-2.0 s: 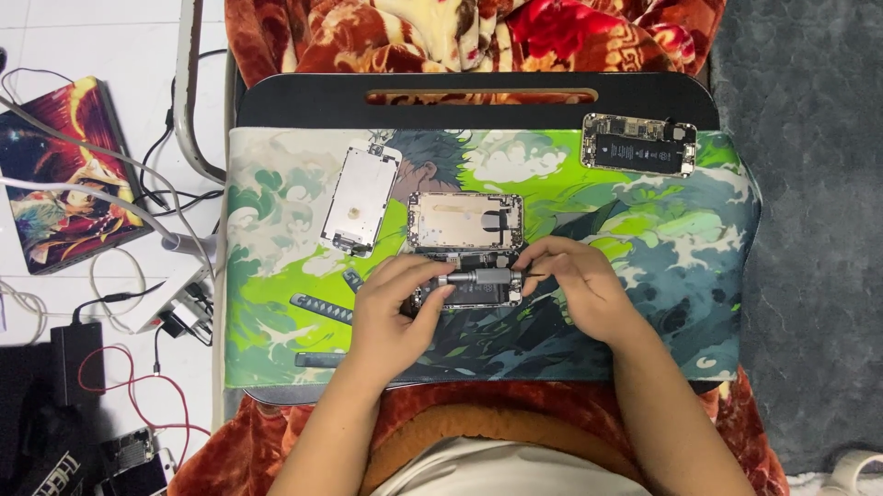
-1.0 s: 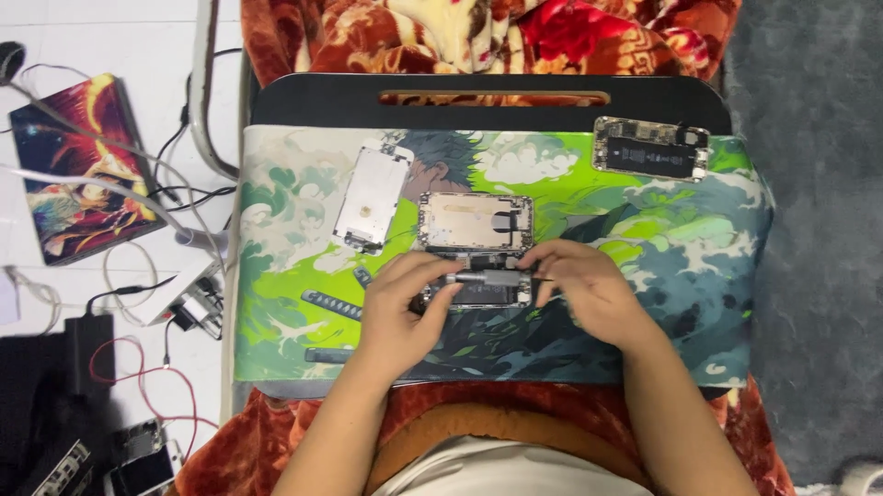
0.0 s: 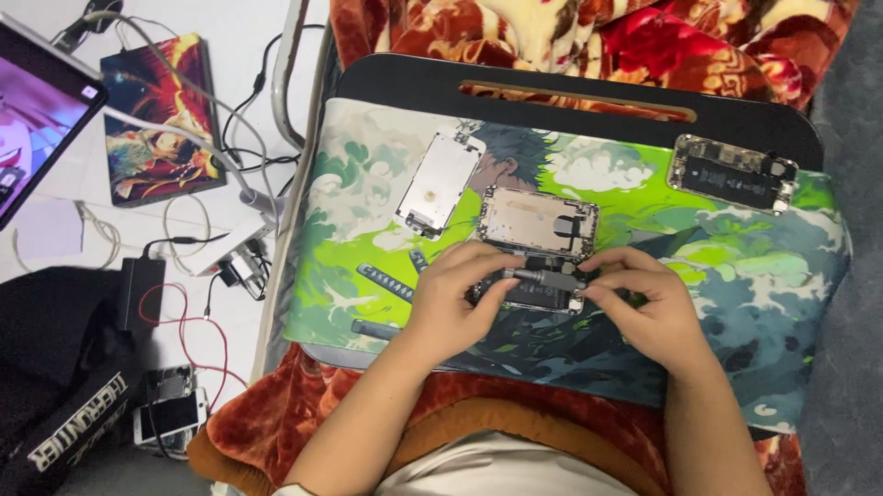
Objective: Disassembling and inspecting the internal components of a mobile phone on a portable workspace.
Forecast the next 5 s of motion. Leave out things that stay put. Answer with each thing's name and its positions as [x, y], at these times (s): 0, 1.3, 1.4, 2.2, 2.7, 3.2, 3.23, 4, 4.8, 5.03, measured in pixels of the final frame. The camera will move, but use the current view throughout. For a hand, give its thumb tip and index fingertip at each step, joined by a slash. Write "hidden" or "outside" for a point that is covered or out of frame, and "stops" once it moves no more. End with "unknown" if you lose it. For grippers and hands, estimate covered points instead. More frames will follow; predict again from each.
right hand: [591, 285]/[583, 293] [576, 296]/[578, 300] [574, 298]/[578, 296] [591, 283]/[577, 311] [644, 260]/[581, 309] [642, 264]/[579, 309] [642, 265]/[578, 305] [581, 291]/[579, 296] [660, 266]/[576, 314] [656, 266]/[578, 315]

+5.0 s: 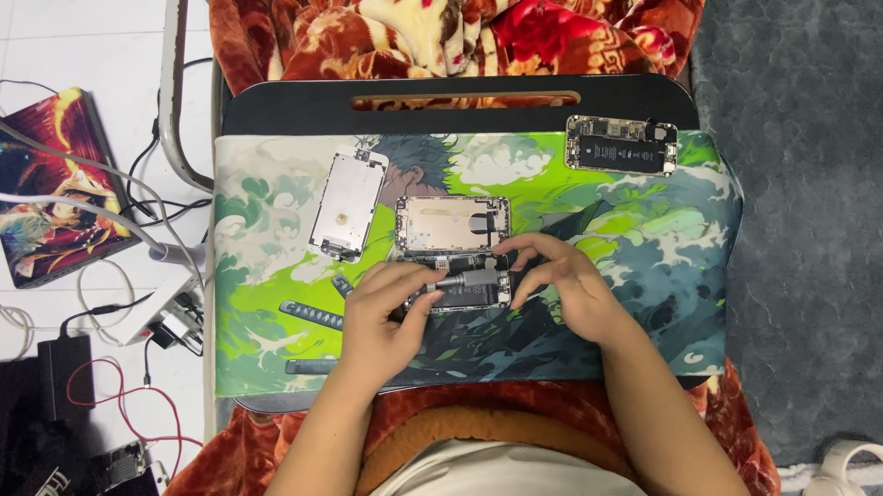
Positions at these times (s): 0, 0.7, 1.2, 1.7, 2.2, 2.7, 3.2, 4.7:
right hand: [563, 246]/[510, 307] [502, 292]/[510, 280] [504, 289]/[502, 281] [548, 252]/[509, 298] [520, 266]/[504, 296] [516, 270]/[509, 292] [550, 245]/[501, 275] [550, 251]/[510, 302]

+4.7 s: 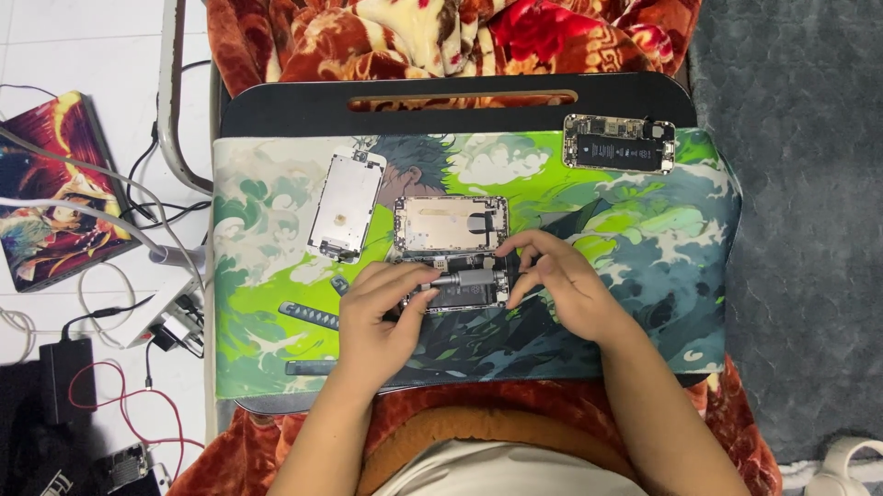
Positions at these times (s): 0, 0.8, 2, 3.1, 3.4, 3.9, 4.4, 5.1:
right hand: [548, 249]/[509, 300] [522, 263]/[498, 296] [525, 261]/[503, 306] [511, 287]/[512, 296] [539, 259]/[518, 308] [542, 256]/[507, 295] [508, 291]/[505, 294] [547, 254]/[510, 303]

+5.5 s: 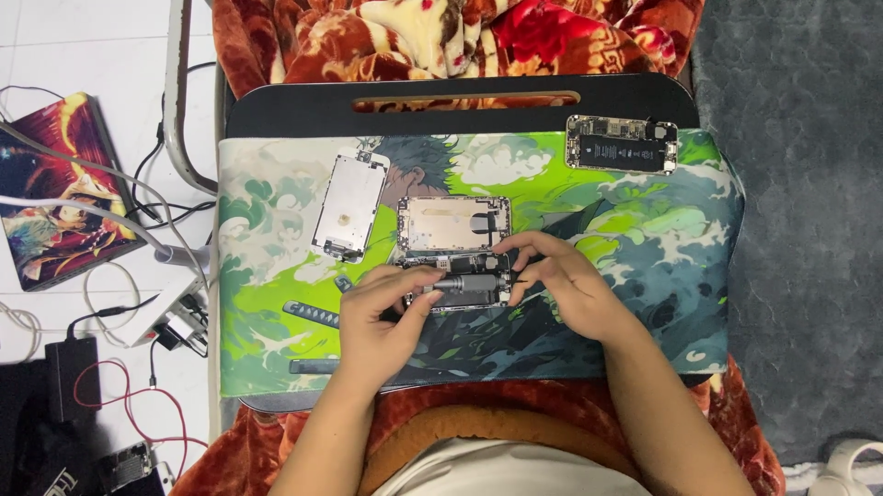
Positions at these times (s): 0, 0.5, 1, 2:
right hand: [544, 255]/[508, 303] [508, 288]/[505, 287] [547, 249]/[502, 302] [513, 278]/[503, 292]

